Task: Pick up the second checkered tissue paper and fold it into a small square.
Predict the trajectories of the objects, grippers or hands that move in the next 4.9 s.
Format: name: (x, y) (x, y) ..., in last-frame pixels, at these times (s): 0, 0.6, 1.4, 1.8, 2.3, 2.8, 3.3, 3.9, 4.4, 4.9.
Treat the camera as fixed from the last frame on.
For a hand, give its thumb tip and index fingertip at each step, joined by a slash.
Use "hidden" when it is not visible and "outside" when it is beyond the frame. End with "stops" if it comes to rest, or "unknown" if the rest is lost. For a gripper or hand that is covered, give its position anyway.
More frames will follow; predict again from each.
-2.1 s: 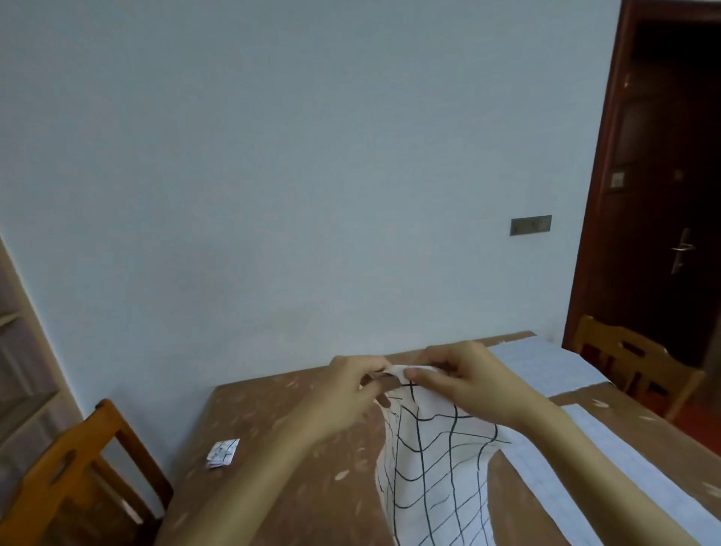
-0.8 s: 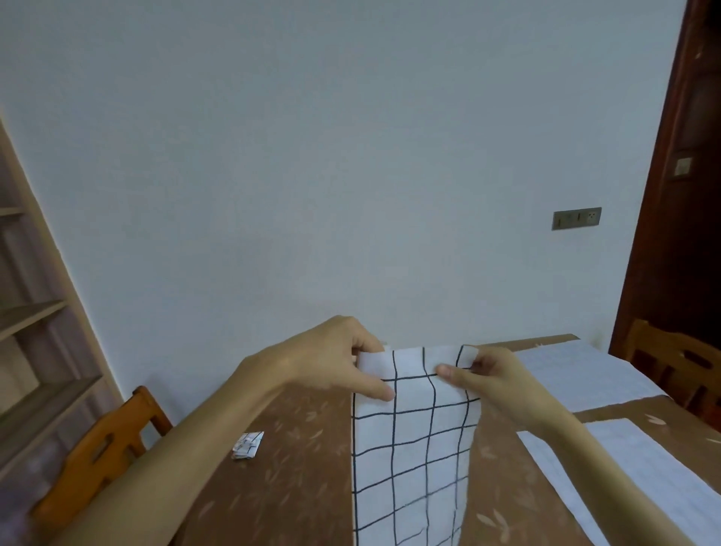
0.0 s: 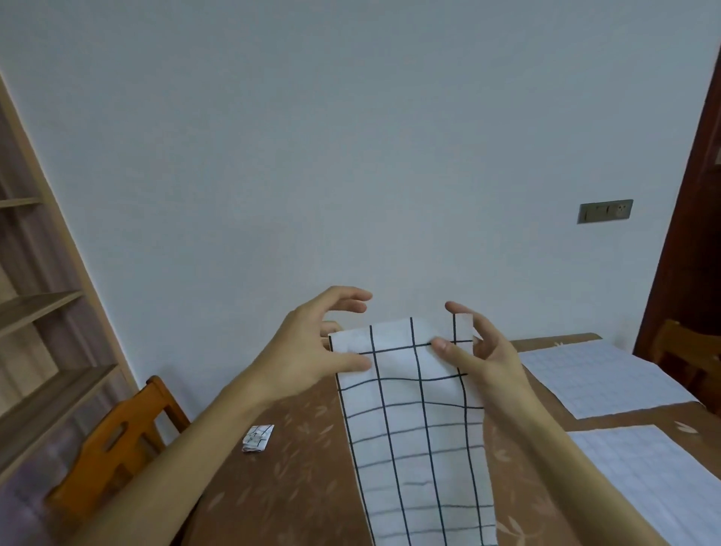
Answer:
white checkered tissue paper: (417, 437) (420, 405) (428, 410) (427, 427) (408, 414) (432, 415) (427, 412) (416, 421) (407, 402) (439, 395)
left hand: (372, 362)/(371, 298) (387, 328)/(390, 320) (371, 332)/(368, 319) (348, 320)/(368, 322) (367, 317)/(370, 299) (384, 331)/(381, 325) (380, 342)/(384, 320) (351, 320)/(376, 327) (373, 335)/(371, 301) (386, 344)/(384, 319)
right hand: (435, 340)/(443, 304) (477, 313)/(474, 298) (477, 327)/(457, 325) (508, 334)/(472, 339) (467, 347)/(469, 303) (490, 311)/(474, 293) (469, 343)/(465, 327) (497, 350)/(475, 349) (507, 310)/(467, 305) (471, 332)/(470, 336)

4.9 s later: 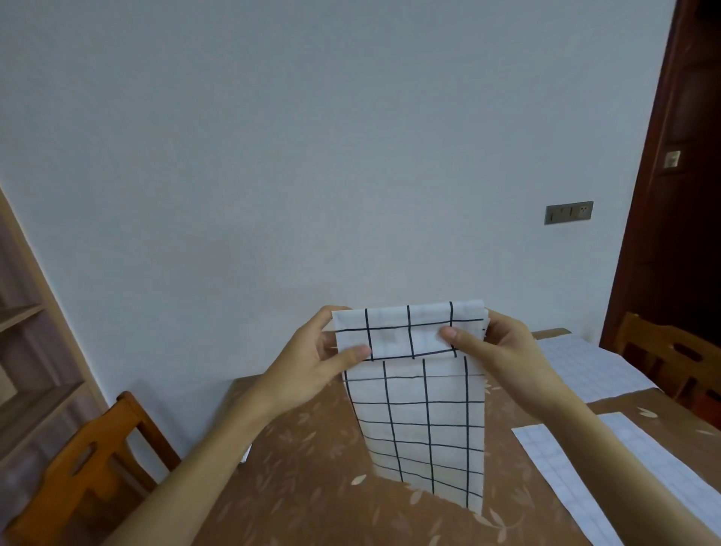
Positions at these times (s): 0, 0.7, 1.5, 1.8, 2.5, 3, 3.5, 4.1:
white checkered tissue paper: (417, 394) (421, 418) (405, 398) (401, 409) (408, 422) (401, 399) (399, 383) (402, 375)
left hand: (364, 346)/(362, 322) (336, 318)/(367, 320) (361, 344)/(365, 323) (356, 347)/(361, 328) (360, 352)/(363, 333) (350, 339)/(345, 324) (348, 348)/(356, 333) (349, 351)/(351, 336)
right hand: (445, 331)/(445, 335) (477, 357)/(456, 349) (440, 340)/(435, 333) (448, 338)/(434, 332) (456, 368)/(441, 355) (437, 356)/(426, 358) (441, 347)/(428, 341) (475, 324)/(439, 318)

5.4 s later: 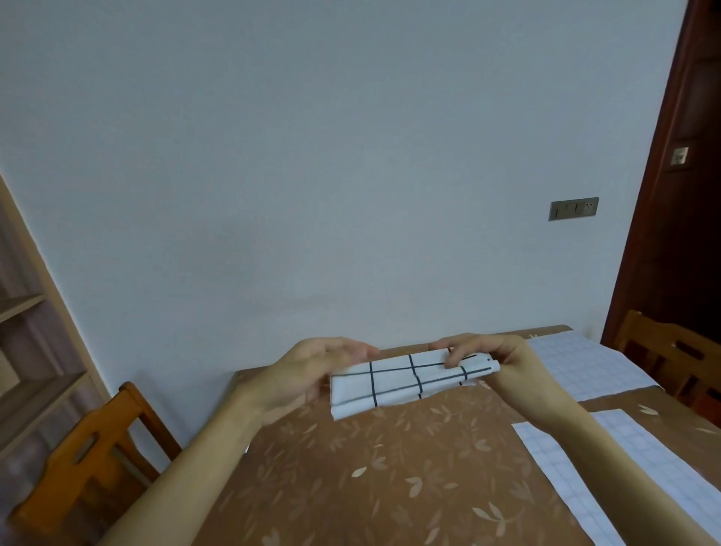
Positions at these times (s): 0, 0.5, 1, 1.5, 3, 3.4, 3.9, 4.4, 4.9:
white checkered tissue paper: (411, 381) (417, 383) (402, 398) (384, 437) outside outside outside stops
left hand: (368, 351)/(378, 352) (409, 391)/(405, 381) (383, 393)/(389, 376) (374, 417)/(367, 415) outside outside outside outside outside
right hand: (460, 369)/(447, 368) (416, 376)/(405, 382) (420, 389)/(408, 377) (419, 406)/(407, 419) outside/(417, 538) outside outside outside outside

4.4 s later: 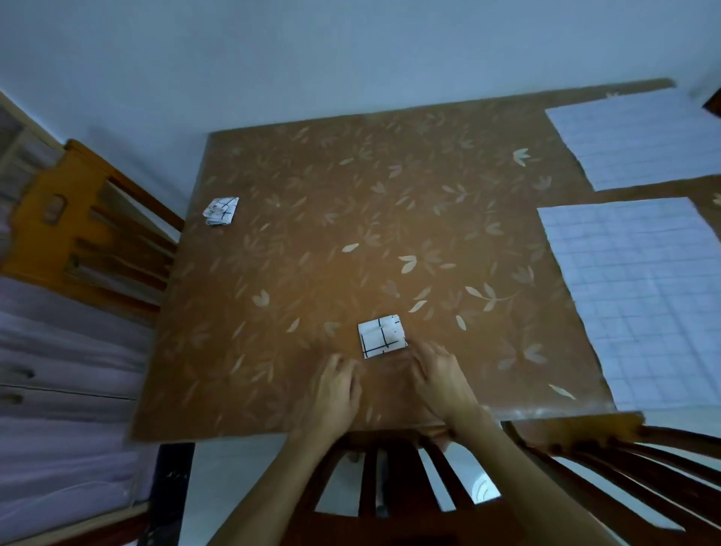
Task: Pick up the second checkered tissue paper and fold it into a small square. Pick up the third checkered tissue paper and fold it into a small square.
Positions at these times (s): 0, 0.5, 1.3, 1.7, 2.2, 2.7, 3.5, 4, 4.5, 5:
white checkered tissue paper: (642, 298) (642, 298) (642, 298) (642, 298) (642, 298) (643, 308) outside outside outside outside
left hand: (354, 378)/(358, 367) (414, 453)/(418, 440) outside outside outside outside outside outside outside outside
right hand: (415, 361)/(405, 342) (506, 458)/(492, 429) outside outside outside outside outside outside outside unknown

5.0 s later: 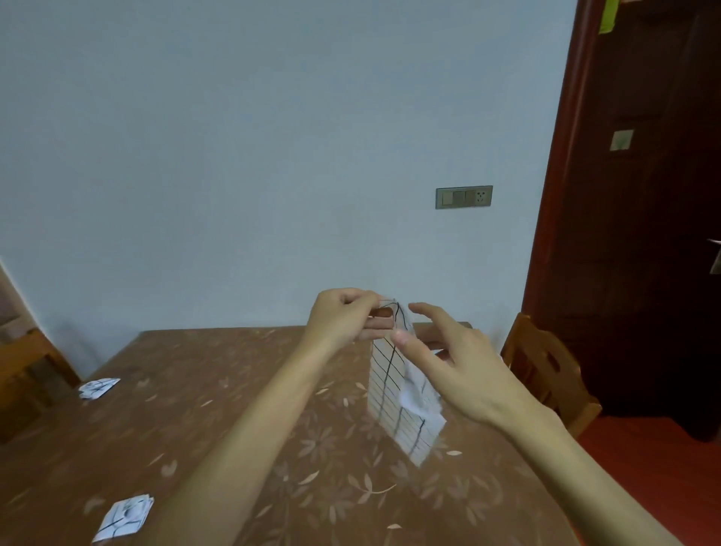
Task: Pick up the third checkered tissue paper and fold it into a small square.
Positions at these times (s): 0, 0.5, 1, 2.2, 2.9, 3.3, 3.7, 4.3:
white checkered tissue paper: (402, 388) (375, 371) (386, 395) (405, 389) (404, 405) (385, 401) (394, 402) (387, 406)
left hand: (373, 301)/(386, 305) (347, 298)/(342, 298) (325, 284)/(336, 295) (324, 309)/(327, 294) (333, 305)/(337, 290) (331, 310)/(340, 302) (328, 331)/(334, 314) (312, 322)/(327, 316)
right hand: (394, 338)/(405, 300) (397, 337)/(399, 313) (419, 292)/(432, 315) (425, 300)/(409, 298) (442, 302)/(429, 305) (434, 292)/(409, 304) (418, 328)/(413, 320) (439, 333)/(422, 326)

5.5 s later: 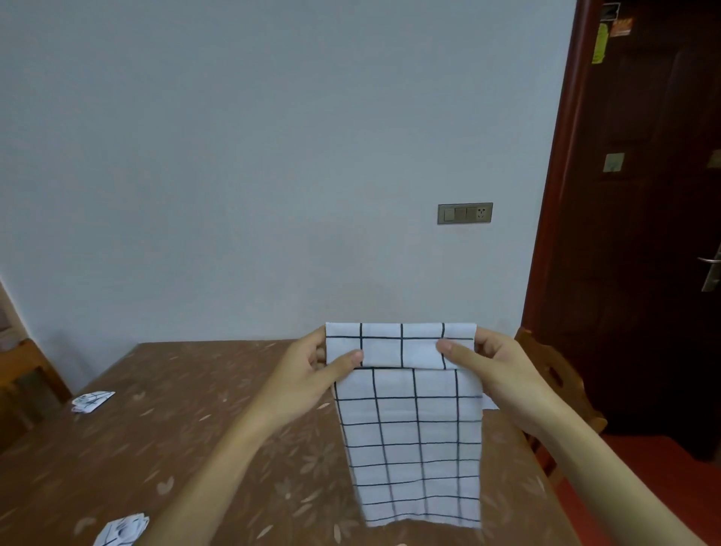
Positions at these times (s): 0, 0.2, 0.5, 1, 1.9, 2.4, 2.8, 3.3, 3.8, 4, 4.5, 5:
white checkered tissue paper: (410, 417) (413, 422) (407, 431) (406, 414) (390, 428) (396, 423) (395, 438) (398, 415) (402, 425) (406, 423) (399, 408) (408, 406)
left hand: (357, 353)/(362, 333) (355, 362)/(362, 342) (356, 367)/(357, 346) (332, 341)/(360, 336) (341, 352)/(340, 345) (310, 336)/(354, 349) (349, 372)/(349, 340) (341, 361)/(339, 357) (353, 373)/(359, 352) (346, 361)/(362, 357) (350, 366)/(353, 345) (358, 382)/(364, 358)
right hand: (442, 342)/(430, 339) (450, 331)/(435, 335) (439, 365)/(435, 353) (458, 359)/(443, 352) (439, 359)/(429, 342) (462, 352)/(444, 347) (473, 355)/(446, 332) (432, 370)/(430, 365) (441, 368)/(435, 356) (457, 369)/(443, 357) (463, 365)/(445, 328) (450, 371)/(452, 336)

